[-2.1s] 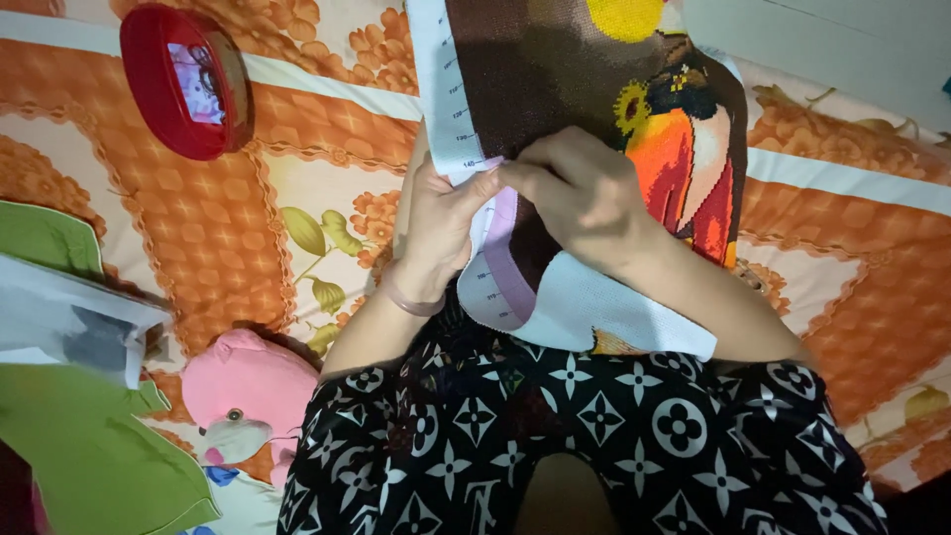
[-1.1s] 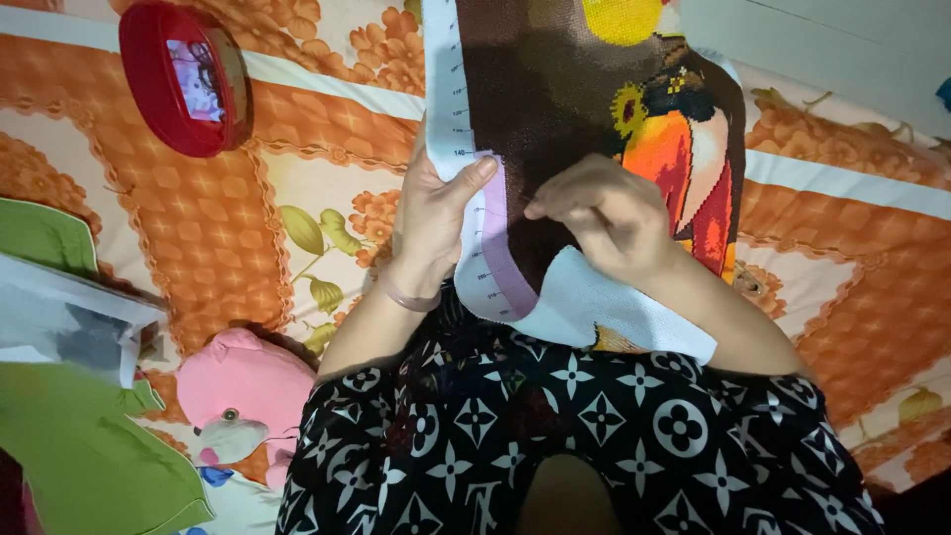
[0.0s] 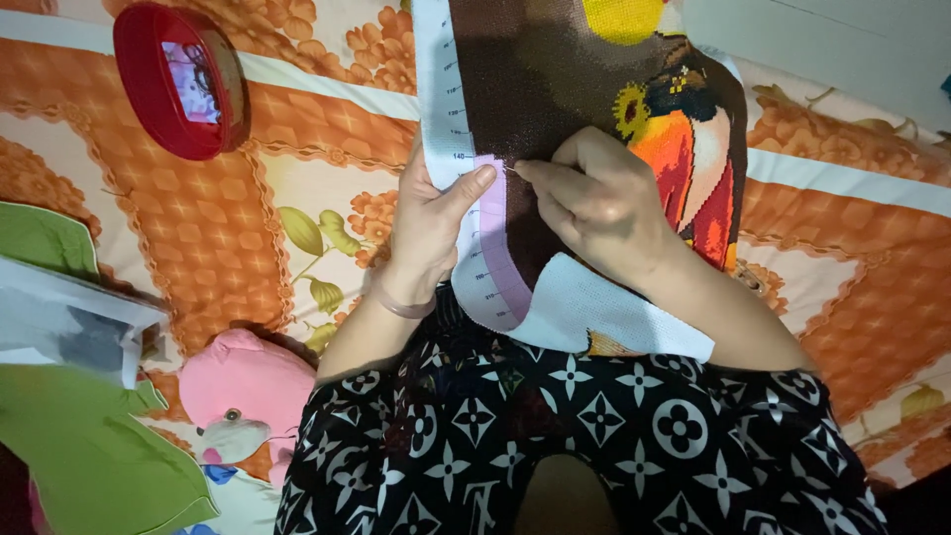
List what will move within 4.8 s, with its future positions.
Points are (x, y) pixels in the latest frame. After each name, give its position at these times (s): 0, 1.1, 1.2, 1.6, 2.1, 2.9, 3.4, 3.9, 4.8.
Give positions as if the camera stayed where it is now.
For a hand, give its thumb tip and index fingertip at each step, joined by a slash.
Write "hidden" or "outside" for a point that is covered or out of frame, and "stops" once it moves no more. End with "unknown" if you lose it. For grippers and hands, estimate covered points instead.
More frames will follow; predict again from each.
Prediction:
right hand: (544, 172)/(525, 171) (546, 175)/(532, 168) (547, 180)/(531, 169) (545, 174)/(527, 171) (547, 173)/(526, 171) (540, 174)/(527, 172) (548, 158)/(532, 163) (547, 159)/(534, 165) (557, 162)/(545, 172)

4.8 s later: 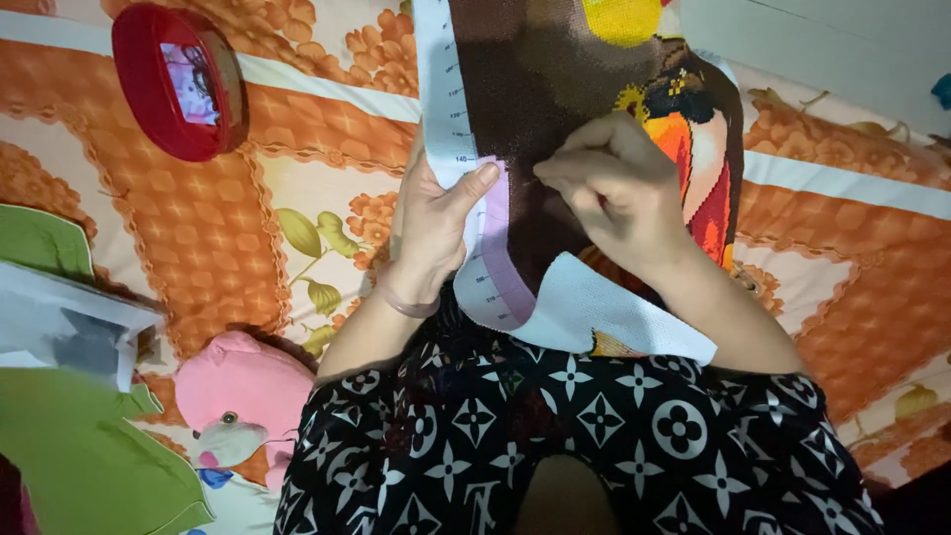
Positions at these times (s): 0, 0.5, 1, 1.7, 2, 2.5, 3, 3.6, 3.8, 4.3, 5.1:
right hand: (556, 162)/(544, 172) (544, 172)/(528, 172) (543, 167)/(525, 168) (541, 158)/(529, 162) (545, 155)/(532, 164) (546, 153)/(533, 162) (544, 154)/(533, 163) (496, 174)/(489, 178) (542, 155)/(530, 174) (551, 159)/(541, 169) (537, 165)/(526, 163)

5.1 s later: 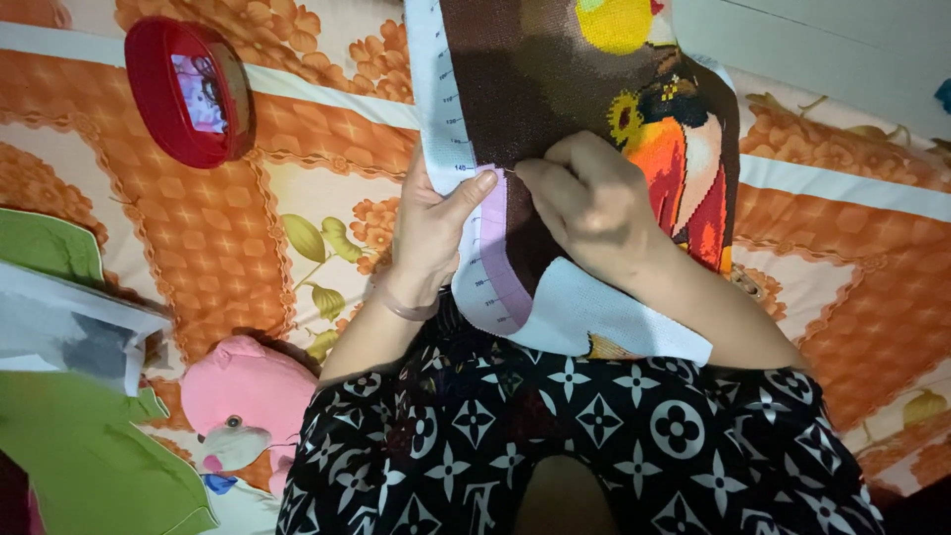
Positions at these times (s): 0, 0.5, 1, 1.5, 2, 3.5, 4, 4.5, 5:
left hand: (510, 167)/(477, 152) (512, 152)/(478, 144) (513, 159)/(478, 145) (507, 156)/(484, 142) (512, 165)/(487, 150) (484, 172)/(461, 162) (490, 179)/(471, 169) (497, 161)/(473, 153) (491, 168)/(464, 159)
right hand: (536, 170)/(525, 169) (548, 165)/(530, 168) (550, 163)/(530, 165) (548, 161)/(530, 168) (527, 161)/(523, 167) (532, 157)/(531, 160) (510, 159)/(505, 167) (543, 165)/(534, 179) (539, 172)/(533, 171)

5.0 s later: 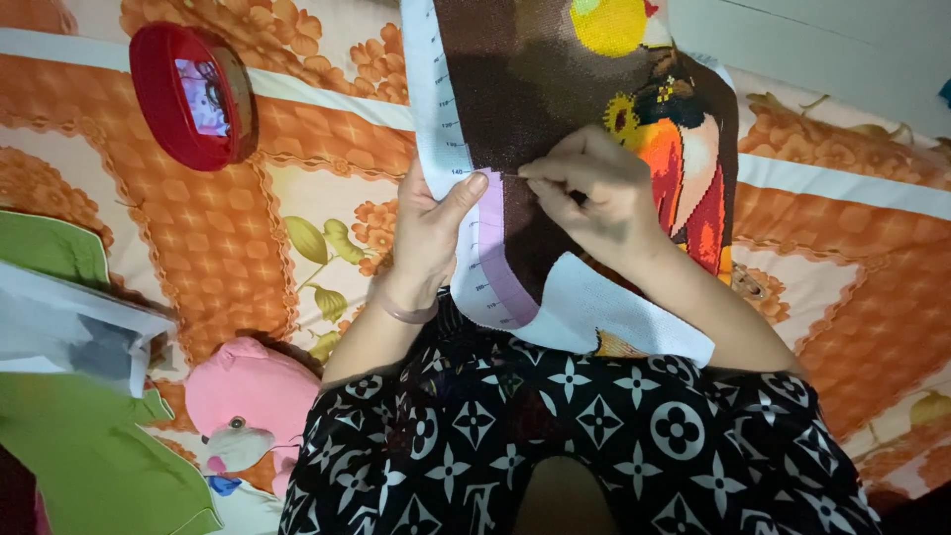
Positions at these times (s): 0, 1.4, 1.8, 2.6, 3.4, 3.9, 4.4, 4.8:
cross-stitch embroidery cloth: (566, 159) (572, 161) (575, 165) (579, 106) (598, 97) stops
thin sewing needle: (511, 175) hidden hidden hidden hidden hidden (527, 220) (530, 215)
left hand: (490, 168)/(463, 160) (494, 179)/(470, 175) (407, 160)/(411, 121) (482, 221)/(484, 189) (513, 211)/(498, 185) (511, 209)/(502, 191) (507, 209)/(501, 192) (503, 215)/(506, 199)
right hand: (538, 172)/(532, 171) (494, 169)/(497, 184) (664, 344)/(635, 281) unknown

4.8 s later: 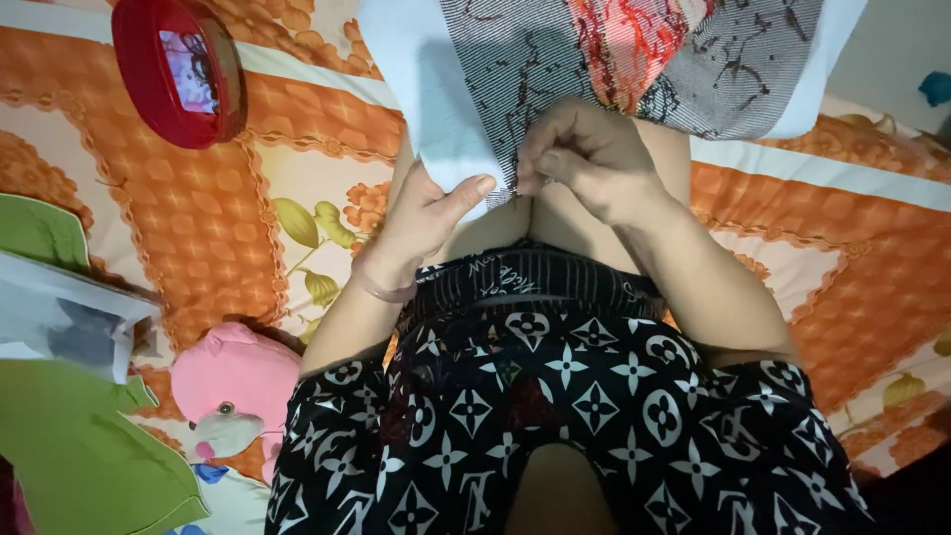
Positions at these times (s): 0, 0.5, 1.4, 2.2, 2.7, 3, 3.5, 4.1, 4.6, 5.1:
thin sewing needle: (523, 181) (500, 170) (522, 170) (518, 181) (513, 183) (517, 185) (515, 184) (515, 184) (512, 178) (508, 171)
right hand: (530, 157)/(528, 160) (498, 151)/(492, 154) (542, 164)/(531, 160) (532, 198)/(541, 161) (539, 196)/(527, 185) (539, 197)/(526, 183) (546, 190)/(527, 177) (541, 183)/(529, 179) (513, 187)/(512, 171) (506, 157)/(512, 168)

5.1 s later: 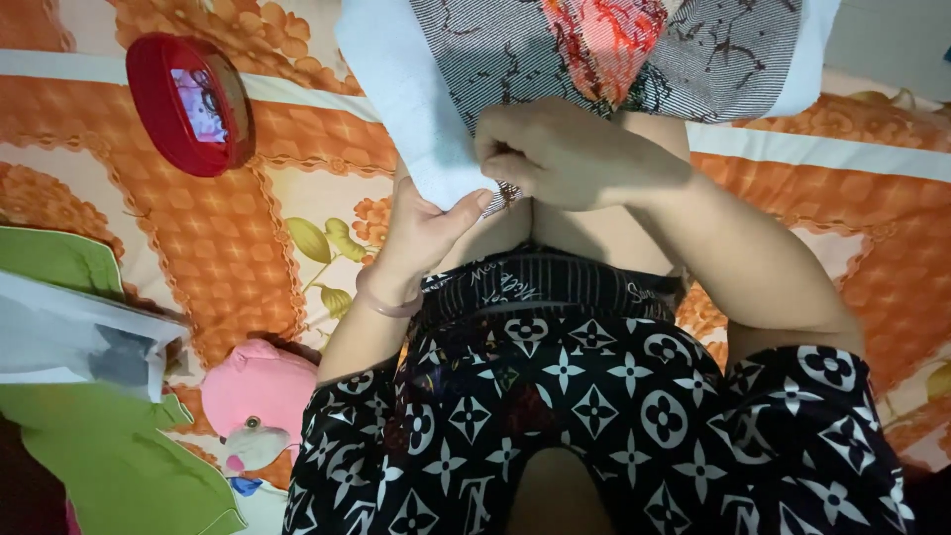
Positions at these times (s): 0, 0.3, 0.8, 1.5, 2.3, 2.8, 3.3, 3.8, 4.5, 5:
left hand: (489, 190)/(483, 166) (487, 189)/(484, 174) (489, 189)/(487, 172) (486, 189)/(480, 171) (507, 192)/(496, 172) (505, 176)/(493, 162) (498, 170)/(480, 159) (502, 176)/(488, 166) (495, 164)/(486, 160) (498, 175)/(493, 166)
right hand: (490, 162)/(497, 173) (499, 151)/(496, 164) (483, 153)/(488, 160) (483, 166)/(487, 164) (489, 178)/(493, 188) (514, 186)/(517, 178) (545, 185)/(543, 177) (524, 180)/(525, 177) (545, 177)/(514, 172) (526, 216)/(498, 201)

